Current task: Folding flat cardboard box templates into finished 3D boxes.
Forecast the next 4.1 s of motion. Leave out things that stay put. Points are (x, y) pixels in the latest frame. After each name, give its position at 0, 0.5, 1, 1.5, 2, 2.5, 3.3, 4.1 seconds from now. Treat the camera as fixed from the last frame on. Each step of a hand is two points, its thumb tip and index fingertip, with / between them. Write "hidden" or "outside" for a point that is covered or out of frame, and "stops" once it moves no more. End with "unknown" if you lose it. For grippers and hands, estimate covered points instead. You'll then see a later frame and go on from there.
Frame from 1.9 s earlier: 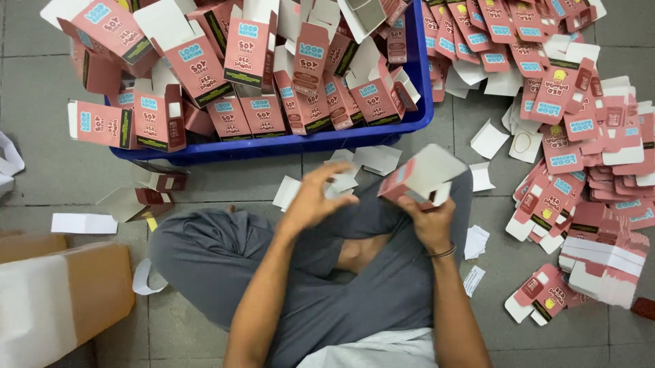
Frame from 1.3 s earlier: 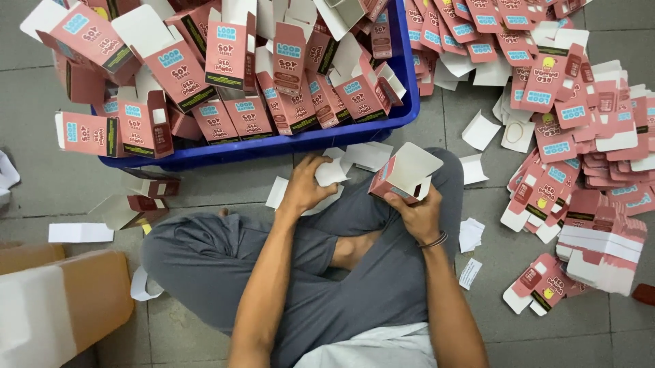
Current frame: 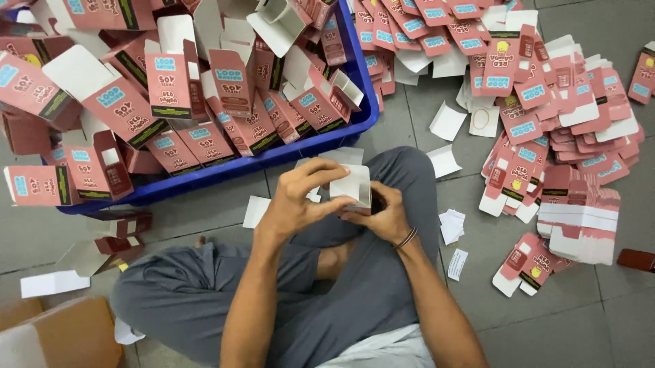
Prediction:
pink cardboard box: (355, 192) (356, 187) (349, 183) (355, 184) (355, 178) (362, 173) (362, 181) (215, 114)
left hand: (353, 196)/(348, 172) (357, 185)/(351, 163) (352, 182)/(341, 160) (359, 192)/(353, 169) (372, 199)/(365, 177) (373, 204)/(369, 177) (351, 216)/(335, 160) (221, 146)/(190, 121)
right hand: (340, 217)/(356, 190) (338, 212)/(353, 189) (339, 213)/(354, 186) (341, 211)/(355, 188) (348, 205)/(358, 184) (356, 208)/(366, 187) (352, 216)/(366, 183) (365, 197)/(368, 164)

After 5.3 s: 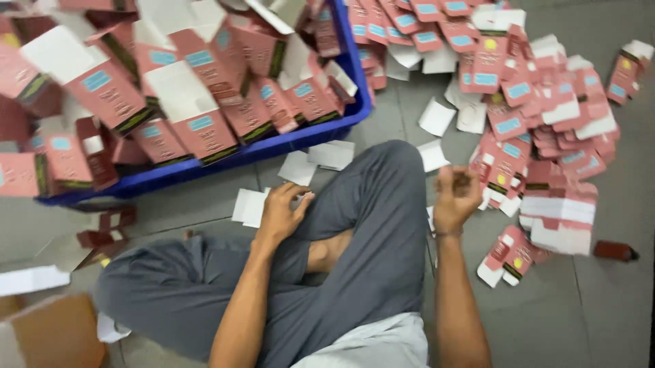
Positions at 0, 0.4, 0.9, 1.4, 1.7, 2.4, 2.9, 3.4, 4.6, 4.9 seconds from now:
pink cardboard box: (498, 176) (498, 165) (507, 170) (369, 187) (345, 185) (323, 193) (306, 191) (306, 197) (300, 232) (299, 230)
left hand: (311, 197)/(310, 194) (317, 198)/(315, 196) (317, 200)/(315, 194) (350, 236)/(346, 170) (345, 257)/(335, 177) (334, 215)/(318, 185) (316, 211)/(304, 180) (308, 213)/(300, 195) (297, 198)/(295, 194) (296, 195)/(296, 193)
right hand: (444, 168)/(451, 172) (471, 168)/(521, 167) (482, 184)/(534, 178) (380, 190)/(349, 170) (361, 183)/(342, 174) (352, 174)/(311, 185) (315, 222)/(330, 172) (313, 217)/(317, 191) (314, 223)/(323, 194) (311, 225)/(318, 183)

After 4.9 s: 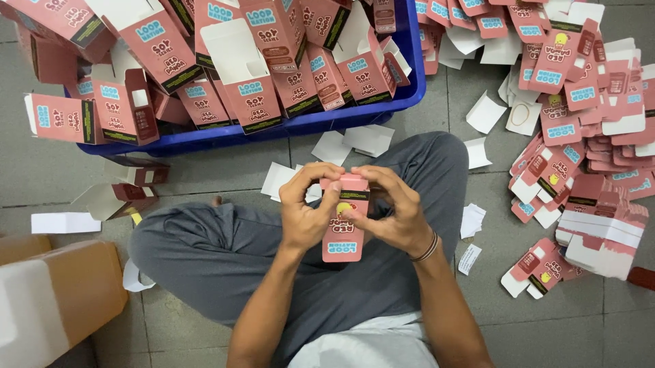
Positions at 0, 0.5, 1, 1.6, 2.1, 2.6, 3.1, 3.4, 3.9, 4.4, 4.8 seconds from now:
pink cardboard box: (344, 218) (354, 221) (357, 226) (354, 228) (358, 231) (348, 222) (356, 224) (354, 224) (353, 226) (376, 202) (361, 130)
left hand: (339, 179)/(338, 178) (353, 193)/(352, 183) (354, 197)/(352, 189) (352, 194)/(348, 188) (354, 205)/(350, 192) (350, 190)/(348, 184) (357, 189)/(357, 186) (353, 188)/(355, 184) (356, 194)/(356, 186) (348, 213)/(364, 190) (364, 171)/(340, 108)
right hand: (347, 211)/(361, 170) (352, 206)/(364, 175) (356, 203)/(363, 183) (353, 202)/(360, 183) (360, 201)/(365, 185) (331, 235)/(353, 168) (341, 224)/(358, 185) (339, 216)/(356, 184) (339, 216)/(355, 180) (371, 168)/(360, 163) (453, 143)/(429, 140)

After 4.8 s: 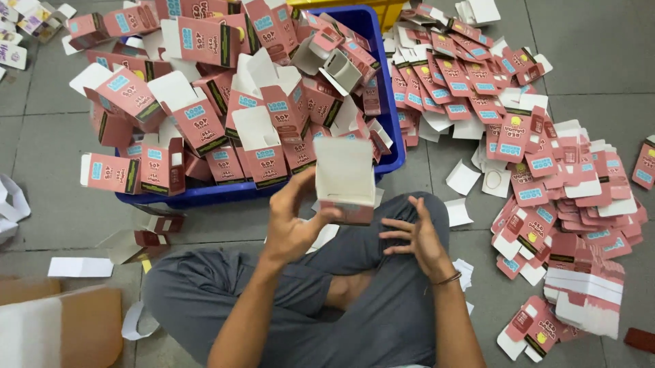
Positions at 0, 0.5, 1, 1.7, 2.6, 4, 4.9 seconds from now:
pink cardboard box: (344, 184) (399, 208) (426, 204) (415, 206) (417, 201) (383, 219) (382, 215)
white cardboard insert: (327, 202) (327, 202) (327, 202) (338, 207) (323, 223) (370, 202) (399, 204)
left hand: (347, 214)/(329, 169) (389, 239)/(379, 185) (337, 223)/(324, 203) (338, 225)/(325, 204) (319, 233)/(326, 203) (368, 232)/(359, 198) (398, 237)/(398, 200)
right hand: (425, 199)/(410, 199) (381, 256)/(409, 203) (403, 232)/(422, 216) (395, 232)/(415, 214) (401, 227)/(419, 210) (375, 247)/(388, 217) (375, 241)/(386, 215)

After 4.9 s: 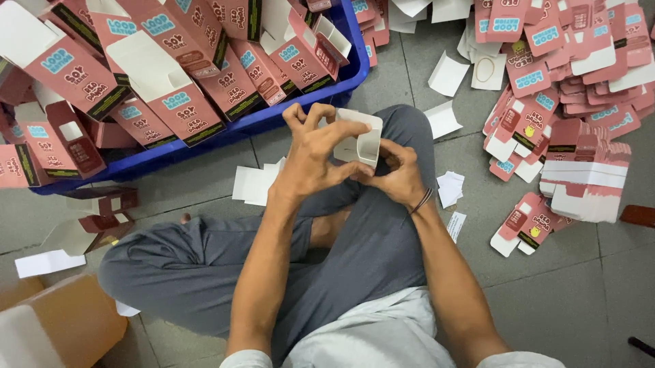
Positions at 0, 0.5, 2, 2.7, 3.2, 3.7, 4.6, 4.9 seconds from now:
pink cardboard box: (358, 143) (366, 145) outside hidden hidden hidden hidden hidden
pink cardboard box: (521, 128) (521, 128) (521, 128) (521, 128) (521, 128) (520, 132) (346, 163) (340, 165)
left hand: (375, 172)/(369, 126) (383, 177)/(377, 142) outside (340, 171)/(341, 161) (382, 201)/(384, 198) (378, 203)/(383, 201) (351, 195)/(347, 135) (345, 184)/(344, 149)
right hand: (353, 175)/(363, 143) (353, 174)/(366, 142) (421, 149)/(410, 118) (404, 146)/(409, 123) (474, 137)/(481, 133) (497, 136)/(552, 133) (337, 214)/(373, 153) (335, 203)/(369, 148)

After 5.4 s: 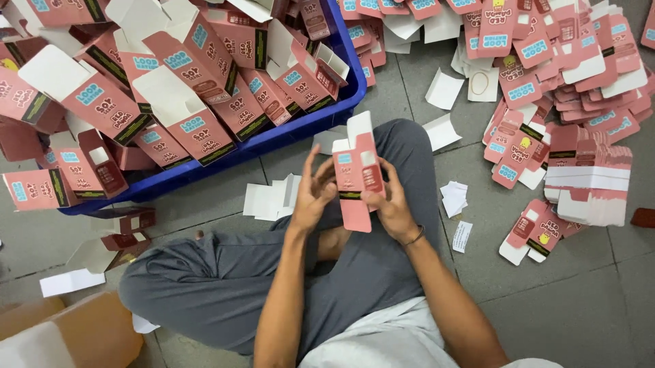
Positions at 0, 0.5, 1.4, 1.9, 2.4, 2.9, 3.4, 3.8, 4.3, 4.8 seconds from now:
pink cardboard box: (357, 174) (345, 194) (299, 194) (315, 192) (319, 201) (317, 212) (317, 224) stops
left hand: (335, 187)/(317, 146) (346, 213)/(336, 178) (320, 209)/(301, 177) (318, 205)/(290, 170) (318, 209)/(310, 188) (312, 206)/(307, 193) (314, 210)/(309, 200) (316, 204)/(311, 194) (310, 195)/(310, 192) (312, 197)/(315, 193)
right hand: (363, 194)/(376, 160) (368, 185)/(348, 164) (311, 221)/(331, 164) (323, 218)/(343, 161) (326, 225)/(332, 184) (323, 232)/(331, 189) (323, 232)/(333, 186) (321, 235)/(325, 199) (323, 233)/(325, 187) (322, 234)/(330, 191)

